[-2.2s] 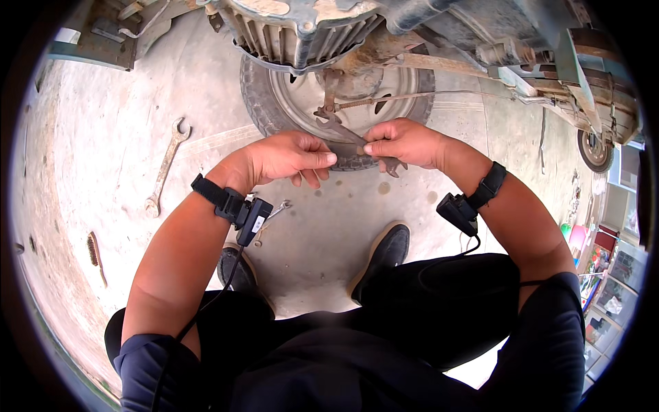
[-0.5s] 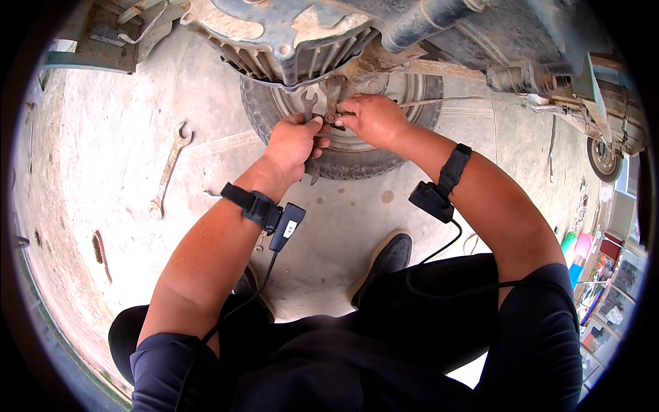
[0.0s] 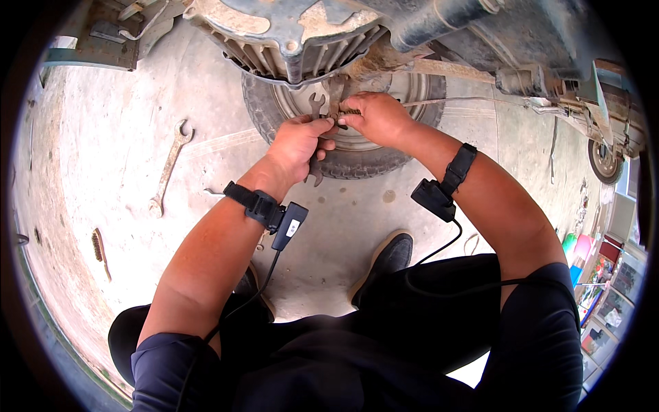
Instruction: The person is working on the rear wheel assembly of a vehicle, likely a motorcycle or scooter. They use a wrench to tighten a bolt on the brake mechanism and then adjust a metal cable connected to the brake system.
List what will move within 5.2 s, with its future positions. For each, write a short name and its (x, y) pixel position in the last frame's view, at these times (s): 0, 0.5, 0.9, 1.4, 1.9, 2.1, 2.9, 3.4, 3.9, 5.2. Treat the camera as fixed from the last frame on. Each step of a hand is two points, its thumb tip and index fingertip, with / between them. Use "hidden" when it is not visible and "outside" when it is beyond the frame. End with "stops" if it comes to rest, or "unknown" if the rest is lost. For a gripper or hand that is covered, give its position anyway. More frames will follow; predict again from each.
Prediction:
right hand: (342, 120)/(348, 109) (348, 118)/(352, 109) (349, 117)/(353, 110) (348, 116)/(349, 108) (348, 119)/(349, 108) (344, 121)/(346, 109) (354, 116)/(356, 112) (374, 112)/(376, 106) (375, 112)/(376, 108) (406, 110)/(411, 105)

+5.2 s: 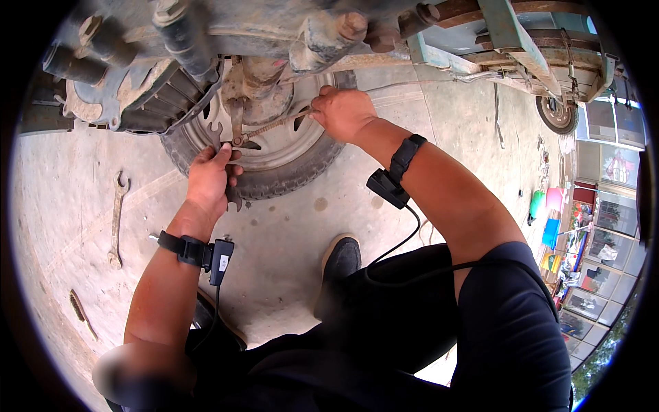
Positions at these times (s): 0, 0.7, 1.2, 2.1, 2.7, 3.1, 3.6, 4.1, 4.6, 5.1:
thin metal brake rod with spring: (340, 100) (333, 100) (331, 104) (332, 111) (327, 116) (327, 116) (329, 112) (330, 105) stops
right hand: (316, 115)/(322, 108) (380, 92)/(389, 80) (376, 93)/(386, 91) (377, 98)/(392, 100) (378, 104)/(391, 103) (382, 103)/(395, 103) (377, 99)/(392, 100) (396, 102)/(390, 104) (381, 88)/(370, 91) (380, 88)/(365, 94)

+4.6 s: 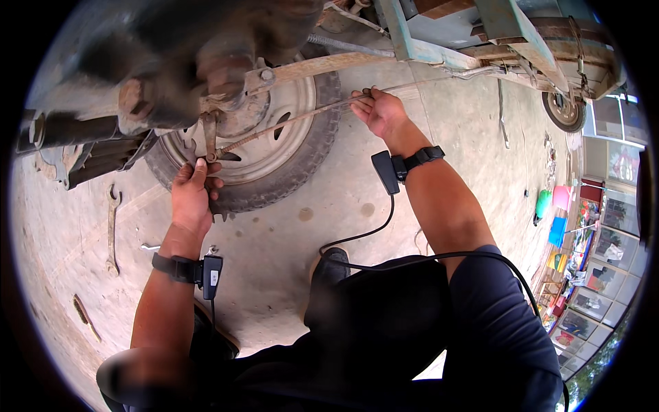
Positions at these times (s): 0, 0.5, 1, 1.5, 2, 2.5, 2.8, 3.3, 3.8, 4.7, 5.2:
dark open-end wrench: (206, 180) (207, 178) (203, 179) (208, 178) (209, 177) (210, 176) (209, 177) (192, 193) (183, 179) (183, 154) (191, 148)
left hand: (202, 159)/(209, 161) (204, 159)/(211, 161) (206, 159)/(212, 161) (207, 157)/(213, 157) (211, 155)/(216, 156) (211, 155)/(217, 158) (206, 156)/(215, 158) (195, 180)/(197, 171) (177, 166)/(189, 151) (179, 140)/(187, 147) (186, 136)/(192, 147)
right hand: (374, 89)/(362, 92) (372, 88)/(356, 96) (373, 89)/(359, 95) (312, 120)/(317, 110) (250, 147)/(253, 129) (225, 154)/(234, 152) (220, 150)/(233, 155) (220, 149)/(226, 153) (219, 145)/(223, 149) stops

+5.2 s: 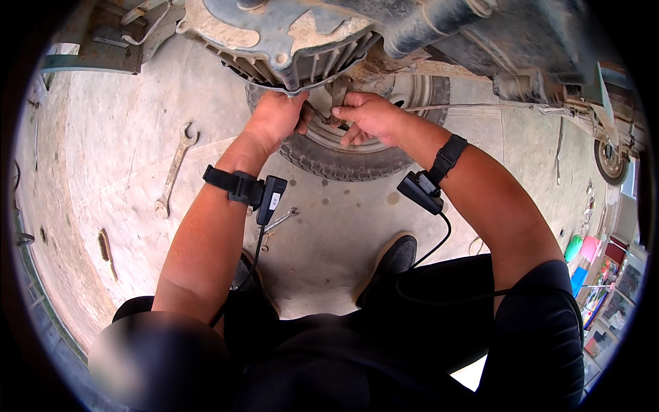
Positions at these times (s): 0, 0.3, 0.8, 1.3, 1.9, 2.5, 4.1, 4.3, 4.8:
dark open-end wrench: (307, 105) (311, 105) (314, 105) (317, 110) (329, 163) stops
left hand: (305, 92)/(308, 105) (317, 92)/(317, 108) (322, 95)/(319, 107) (320, 103)/(315, 105) (321, 162)/(332, 151) (330, 154)/(320, 145) (329, 145)/(332, 154) (328, 155)/(325, 160) (330, 140)/(333, 152)

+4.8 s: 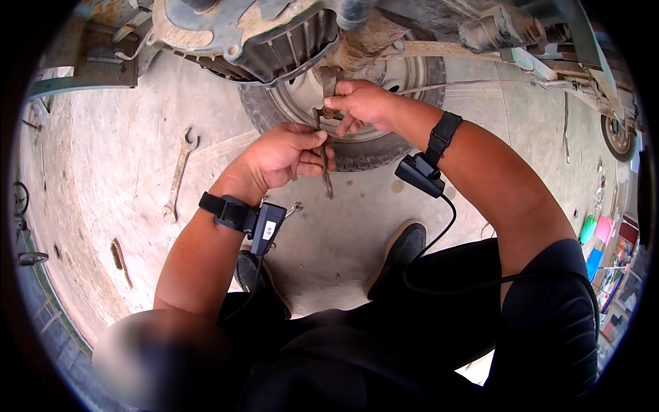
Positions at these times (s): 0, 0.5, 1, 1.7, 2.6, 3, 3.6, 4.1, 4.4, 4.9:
left hand: (324, 131)/(329, 142) (322, 125)/(329, 136) (322, 147)/(319, 154) (324, 127)/(331, 140) (324, 146)/(324, 157) (322, 128)/(329, 141) (320, 149)/(316, 158) (326, 130)/(330, 145) stops

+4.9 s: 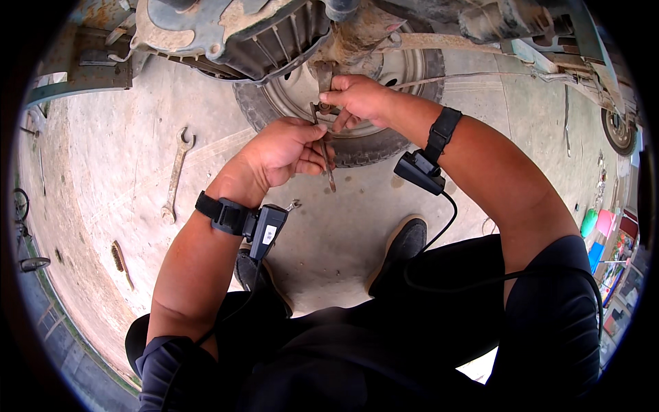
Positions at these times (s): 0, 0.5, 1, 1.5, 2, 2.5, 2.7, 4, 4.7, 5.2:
dark open-end wrench: (323, 147) (309, 144) (323, 142) (314, 148) (317, 158) (317, 142) (311, 138) (307, 149) (309, 139) (319, 147)
left hand: (324, 126)/(330, 139) (315, 123)/(323, 138) (323, 122)/(330, 136) (317, 143)/(309, 146) (321, 146)/(323, 156) (318, 119)/(328, 134) (312, 116)/(322, 128) (314, 143)/(311, 151) (312, 118)/(320, 134) (322, 128)/(327, 143)

